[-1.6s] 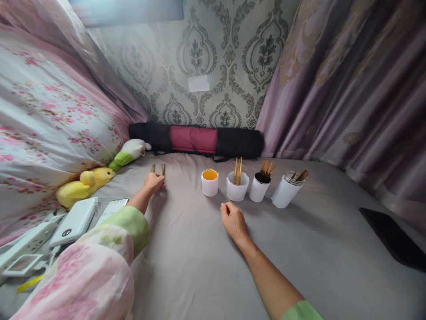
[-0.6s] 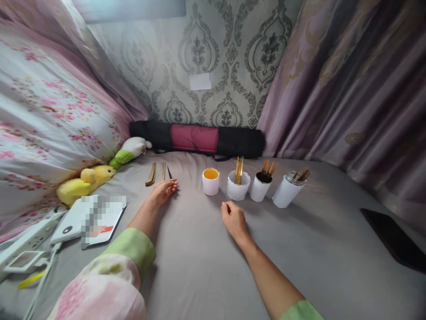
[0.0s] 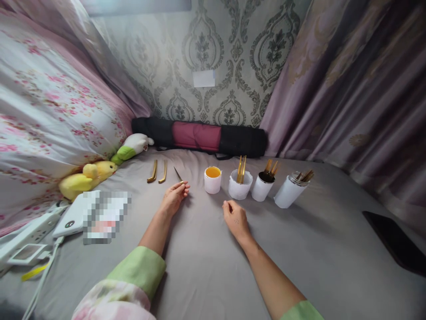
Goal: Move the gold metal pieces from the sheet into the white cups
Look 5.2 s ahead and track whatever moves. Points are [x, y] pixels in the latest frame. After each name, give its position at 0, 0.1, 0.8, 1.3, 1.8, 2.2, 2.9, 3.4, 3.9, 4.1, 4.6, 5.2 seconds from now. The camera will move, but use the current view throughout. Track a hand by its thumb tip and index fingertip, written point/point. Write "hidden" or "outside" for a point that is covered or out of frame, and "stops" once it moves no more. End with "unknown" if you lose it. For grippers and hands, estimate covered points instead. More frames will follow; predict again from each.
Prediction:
gold metal hairpin-shaped piece: [179, 176] [180, 177] [191, 182] [193, 180] [203, 177] [214, 180] [226, 195] [231, 197] [232, 197] [233, 197] stops
left hand: [186, 186]/[187, 183] [189, 187]/[190, 184] [201, 195]/[202, 192] [202, 198]/[204, 194] [206, 202]/[210, 195] [207, 206]/[214, 198] [210, 209]/[217, 203] [212, 212]/[219, 205] [213, 211]/[219, 206] [212, 211]/[219, 207] [212, 209]/[218, 206] [215, 204]/[219, 205]
right hand: [226, 203]/[223, 209] [226, 203]/[223, 209] [226, 202]/[223, 209] [225, 202]/[223, 207] [226, 201]/[223, 205] [228, 201]/[224, 204] [228, 201]/[225, 200] [225, 203]/[224, 198] [226, 200]/[224, 200] [227, 200]/[224, 200] [228, 200]/[225, 200] [232, 199]/[229, 200]

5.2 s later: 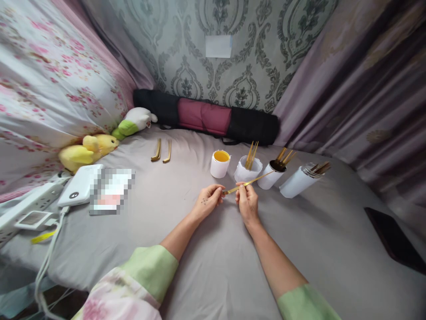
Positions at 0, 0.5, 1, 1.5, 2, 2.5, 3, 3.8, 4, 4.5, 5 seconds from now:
gold metal hairpin-shaped piece: [244, 185] [245, 184] [244, 184] [243, 186] [243, 186] [244, 185] [245, 183] [263, 167] [273, 158] [274, 152] [267, 153]
left hand: [223, 188]/[226, 190] [227, 191]/[230, 194] [229, 197]/[232, 198] [229, 197]/[232, 198] [228, 197]/[231, 198] [227, 197]/[231, 197] [227, 196]/[230, 197] [221, 193]/[224, 192] stops
right hand: [241, 185]/[237, 185] [240, 187]/[235, 187] [239, 188]/[234, 188] [246, 184]/[240, 185] [261, 173]/[252, 175] [267, 166]/[261, 169] [267, 164]/[262, 169] [300, 143]/[293, 150] [312, 135]/[303, 143] [302, 132]/[293, 137] [285, 135]/[278, 139]

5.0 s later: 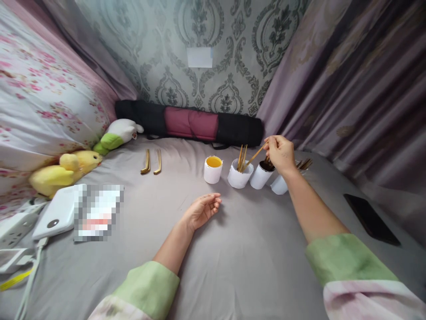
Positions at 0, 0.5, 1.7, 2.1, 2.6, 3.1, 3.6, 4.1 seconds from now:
gold metal hairpin-shaped piece: [256, 155] [251, 158] [241, 159] [239, 160] [239, 158] stops
right hand: [270, 137]/[265, 141] [262, 138]/[258, 143] [242, 144]/[238, 149] [240, 145]/[237, 149] [239, 144]/[236, 147] [242, 145]/[239, 146] [243, 145]/[240, 145] [246, 143]/[242, 143]

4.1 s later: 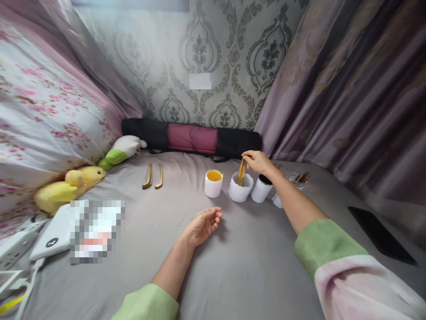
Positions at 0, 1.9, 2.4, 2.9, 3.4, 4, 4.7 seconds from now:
left hand: [217, 210]/[220, 209] [215, 211]/[218, 209] [215, 211]/[216, 208] [216, 215]/[216, 209] [216, 214]/[216, 209] [211, 206]/[211, 204] [200, 193]/[198, 194]

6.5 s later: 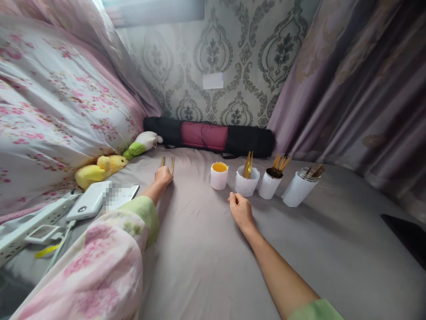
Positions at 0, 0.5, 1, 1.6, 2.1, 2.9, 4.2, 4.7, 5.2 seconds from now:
gold metal hairpin-shaped piece: hidden hidden hidden hidden hidden [175, 165] [189, 174] [196, 180] [200, 178]

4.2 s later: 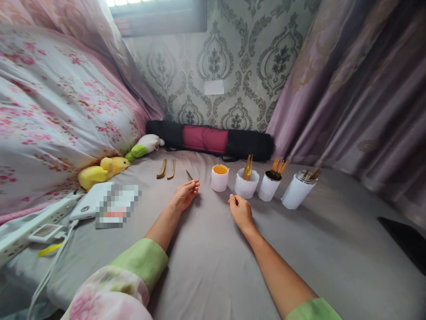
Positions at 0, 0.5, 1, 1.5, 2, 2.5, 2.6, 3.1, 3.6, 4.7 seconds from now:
gold metal hairpin-shaped piece: [190, 176] [197, 182] [202, 180] [211, 176] [224, 179] [228, 192] stops
left hand: [196, 184]/[198, 181] [208, 192]/[209, 187] [212, 198]/[214, 192] [212, 202]/[218, 195] [216, 204]/[223, 201] [216, 208]/[224, 205] [217, 209]/[223, 205] [216, 208]/[223, 207] [217, 211]/[225, 207] [221, 216]/[226, 208]
right hand: [232, 196]/[228, 203] [232, 196]/[228, 203] [230, 196]/[228, 203] [230, 193]/[228, 198] [231, 190]/[226, 193] [226, 192]/[225, 192] [226, 192]/[224, 193] [226, 192]/[224, 194] [227, 191]/[226, 194] [229, 191]/[228, 195]

